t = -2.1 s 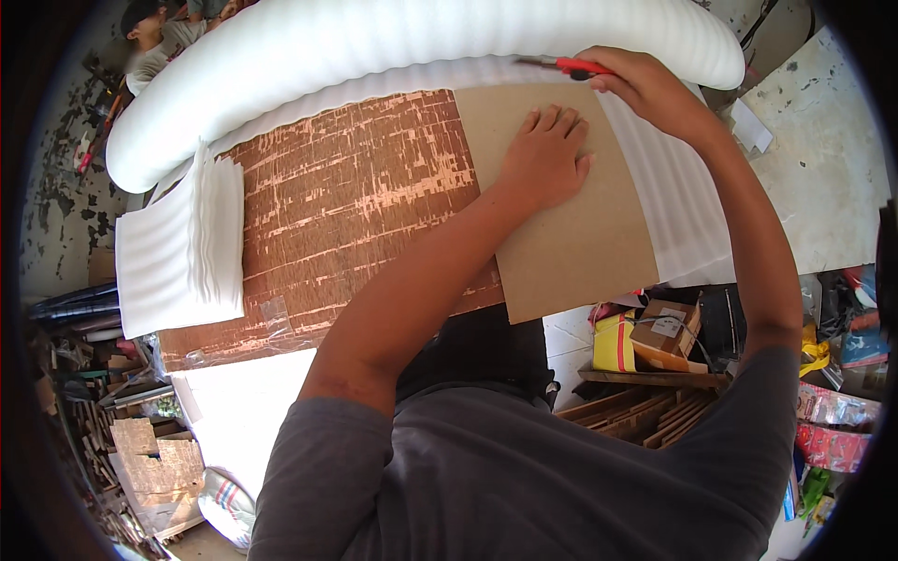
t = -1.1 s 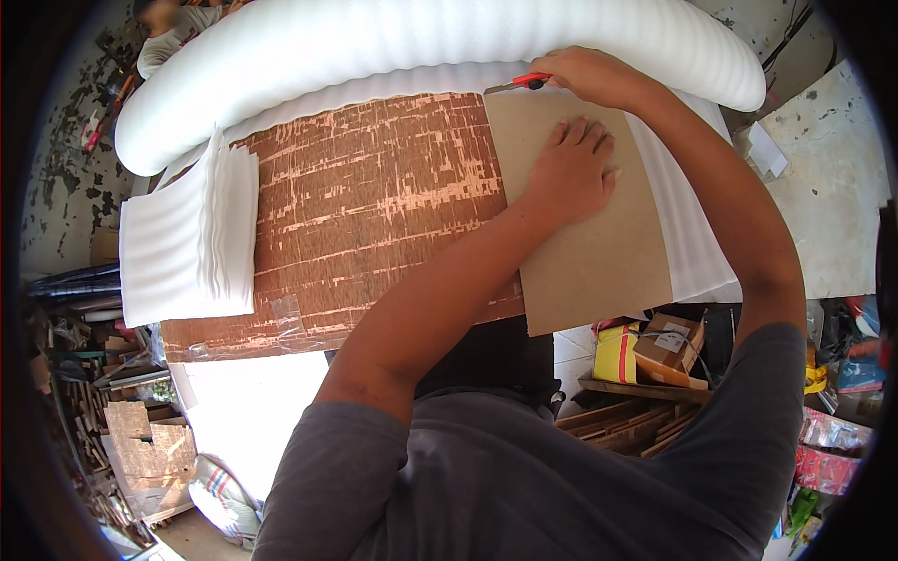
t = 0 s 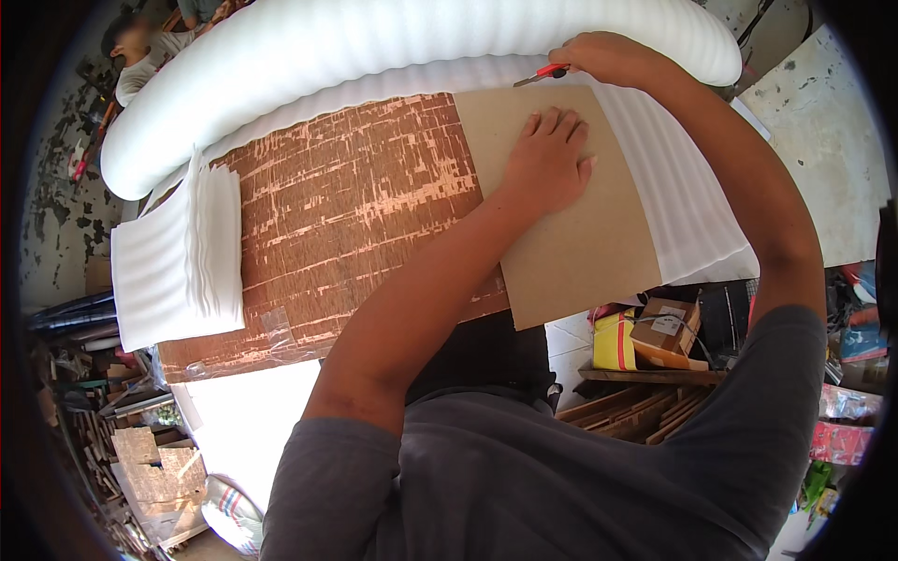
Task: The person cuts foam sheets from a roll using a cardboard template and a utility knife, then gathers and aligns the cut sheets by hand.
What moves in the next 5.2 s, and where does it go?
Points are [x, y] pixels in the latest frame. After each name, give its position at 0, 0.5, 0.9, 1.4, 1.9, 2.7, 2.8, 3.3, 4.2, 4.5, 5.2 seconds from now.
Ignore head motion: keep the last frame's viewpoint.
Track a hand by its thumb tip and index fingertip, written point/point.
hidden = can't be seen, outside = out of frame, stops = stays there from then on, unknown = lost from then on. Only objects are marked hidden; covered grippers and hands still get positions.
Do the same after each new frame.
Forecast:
red utility knife: [550, 72] [600, 72] [618, 75] [628, 84] [622, 99] [617, 107] [618, 114] [642, 169] [664, 243] [672, 262] [682, 288]
right hand: [580, 68]/[573, 65] [622, 69]/[619, 68] [637, 74]/[635, 71] [645, 86]/[642, 82] [626, 111]/[618, 86] [622, 115]/[610, 94] [625, 122]/[613, 100] [648, 182]/[639, 155] [675, 261]/[668, 229] [683, 283]/[675, 248] [692, 305]/[683, 273]

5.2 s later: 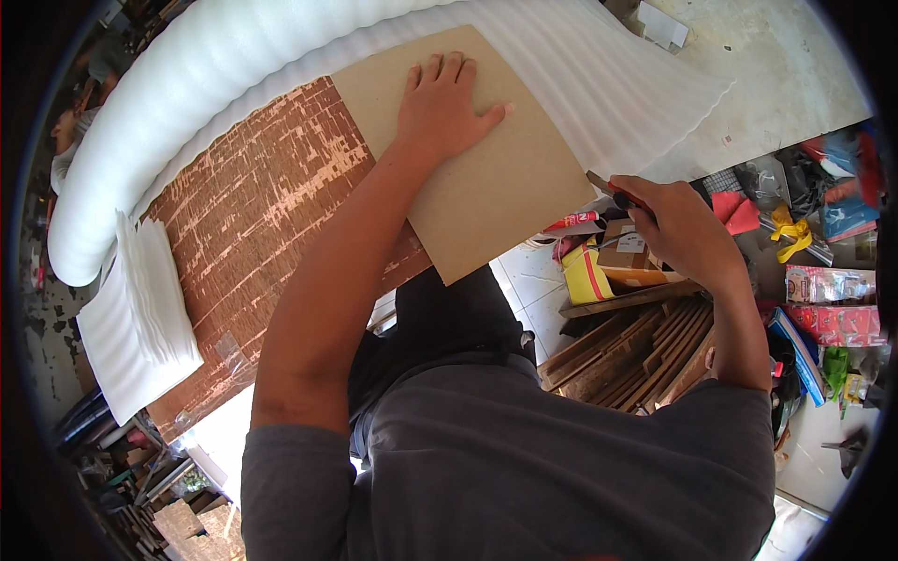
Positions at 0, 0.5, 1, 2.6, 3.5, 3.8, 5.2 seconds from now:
red utility knife: [622, 196] [623, 204] [687, 250] [578, 69] [575, 71] [567, 71] [574, 177]
brown cardboard template: [467, 146] [467, 146] [467, 146] [468, 145] [443, 211] [432, 216] [436, 240]
right hand: [638, 212]/[619, 181] [643, 219]/[621, 191] [706, 269]/[685, 232] [563, 85]/[559, 76] [560, 84]/[559, 75] [559, 88]/[557, 76] [540, 216]/[551, 208]

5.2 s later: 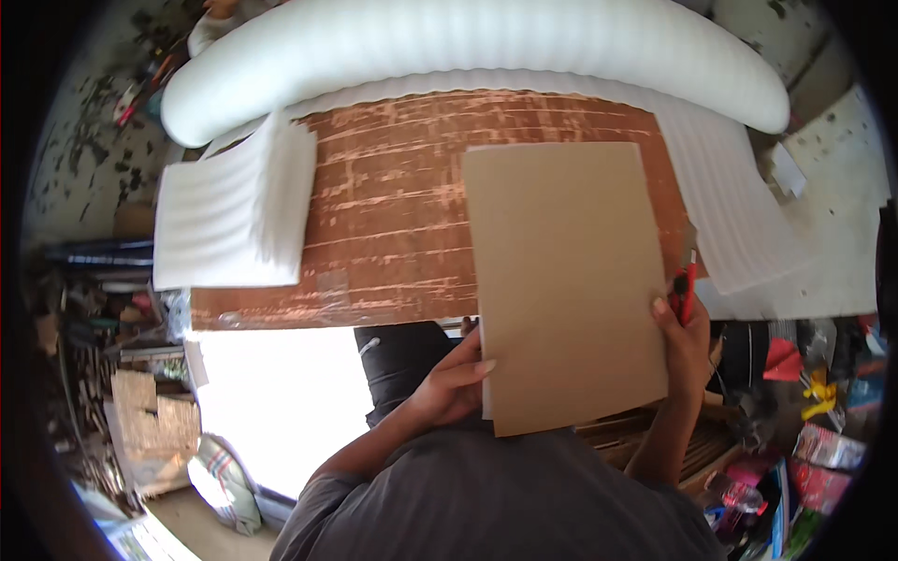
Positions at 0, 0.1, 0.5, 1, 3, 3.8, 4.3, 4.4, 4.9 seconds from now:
red utility knife: [688, 278] [684, 272] [686, 214] [693, 192] [705, 245] [770, 298] [756, 299] stops
brown cardboard template: [570, 283] [562, 276] [551, 197] [577, 179] [590, 248] [701, 253] [681, 261] [677, 266] [686, 270]
cut white foam sheet: [564, 278] [553, 265] [448, 201] [179, 214] [218, 217] stops
large white foam roll: [476, 34] [476, 34] [476, 34] [476, 34] [476, 34] [476, 24] [472, 23] [474, 23] [454, 34]
left hand: [487, 368]/[507, 323] [484, 359]/[505, 315] [423, 321]/[445, 284] [197, 290]/[201, 267] [347, 138]/[359, 142] [354, 96]/[357, 99] [317, 113]/[313, 120] [312, 116]/[311, 123] [388, 95]/[395, 100]
right hand: [654, 298]/[659, 295] [655, 299]/[657, 290] [662, 250]/[658, 214] [671, 212]/[663, 193] [683, 266]/[676, 251] [752, 302]/[749, 277] [739, 303]/[735, 282] [737, 309]/[733, 288] [740, 314]/[734, 291]

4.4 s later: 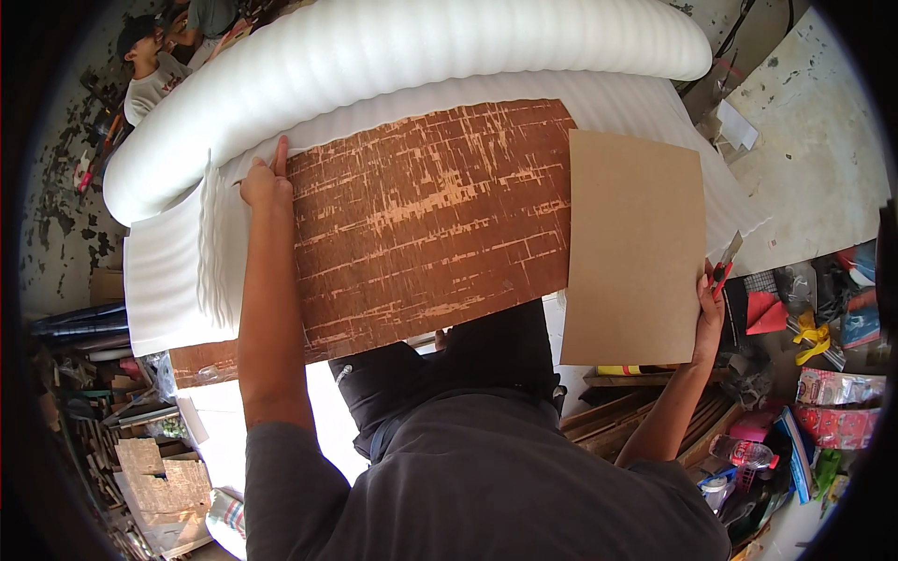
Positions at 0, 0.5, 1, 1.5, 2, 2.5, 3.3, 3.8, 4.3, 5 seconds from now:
red utility knife: [723, 268] [726, 270] [723, 268] [708, 272] [776, 259] [719, 174] [678, 176] [675, 181] stops
brown cardboard template: [636, 245] [642, 249] [639, 248] [613, 264] [698, 234] [623, 216] [593, 206] [589, 213] stops
large white foam roll: [396, 41] [376, 57] [360, 60] [365, 60] [364, 65] [382, 69] stops
left hand: [256, 160]/[256, 166] [321, 129]/[330, 131] [308, 138]/[315, 140] [267, 158]/[273, 154] [259, 158]/[263, 162] [443, 191]/[433, 160] [550, 268]/[529, 199] [551, 271]/[531, 203] [553, 271]/[530, 204] [559, 276]/[528, 203]
right hand: [705, 278]/[699, 256] [709, 282]/[700, 260] [709, 281]/[703, 260] [692, 287]/[686, 270] [758, 269]/[752, 246] [706, 191]/[695, 174] [661, 188]/[657, 170] [654, 200]/[656, 178] stops

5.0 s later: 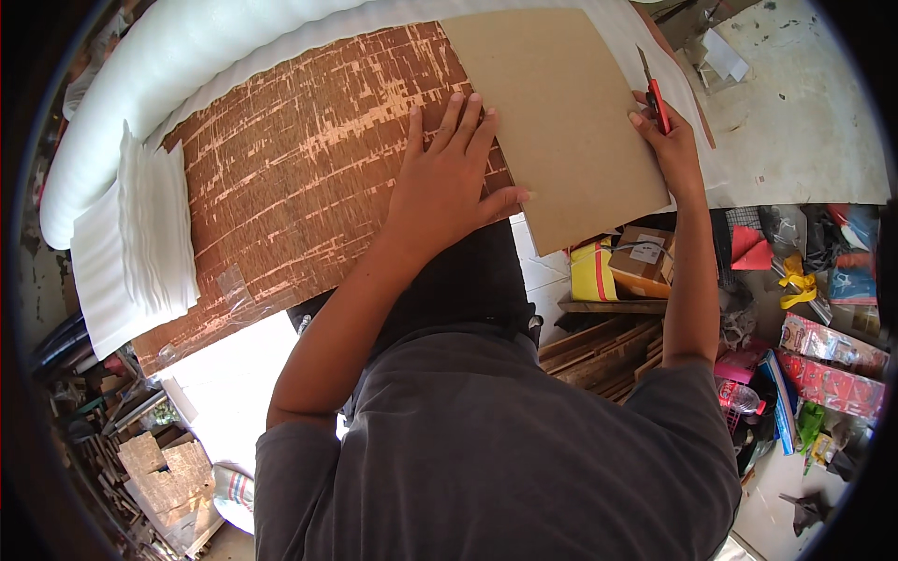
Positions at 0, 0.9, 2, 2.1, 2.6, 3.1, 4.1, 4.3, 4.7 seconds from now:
red utility knife: [655, 100] [650, 96] [651, 99] [651, 100] [647, 100] [645, 75] [487, 2] [482, 2] [482, 8]
left hand: [529, 195]/[490, 113] [518, 194]/[485, 110] [527, 194]/[492, 113] [530, 179]/[493, 110] [574, 85]/[557, 47] stops
right hand: [631, 116]/[635, 96] [627, 116]/[631, 98] [629, 119]/[633, 102] [628, 118]/[633, 102] [626, 121]/[631, 103] [641, 90]/[641, 82] outside outside [518, 1]/[497, 1]

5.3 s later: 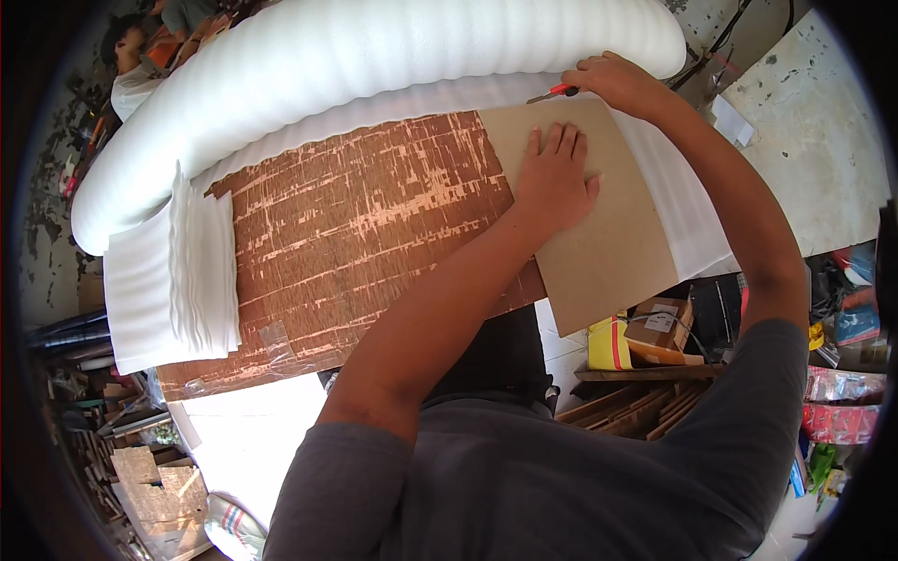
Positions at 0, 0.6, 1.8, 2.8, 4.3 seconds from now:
red utility knife: [560, 91] [608, 90] [628, 115] [640, 144] [680, 231]
right hand: [588, 86]/[574, 86] [630, 86]/[619, 86] [634, 126]/[629, 105] [646, 155]/[637, 131] [690, 244]/[680, 219]

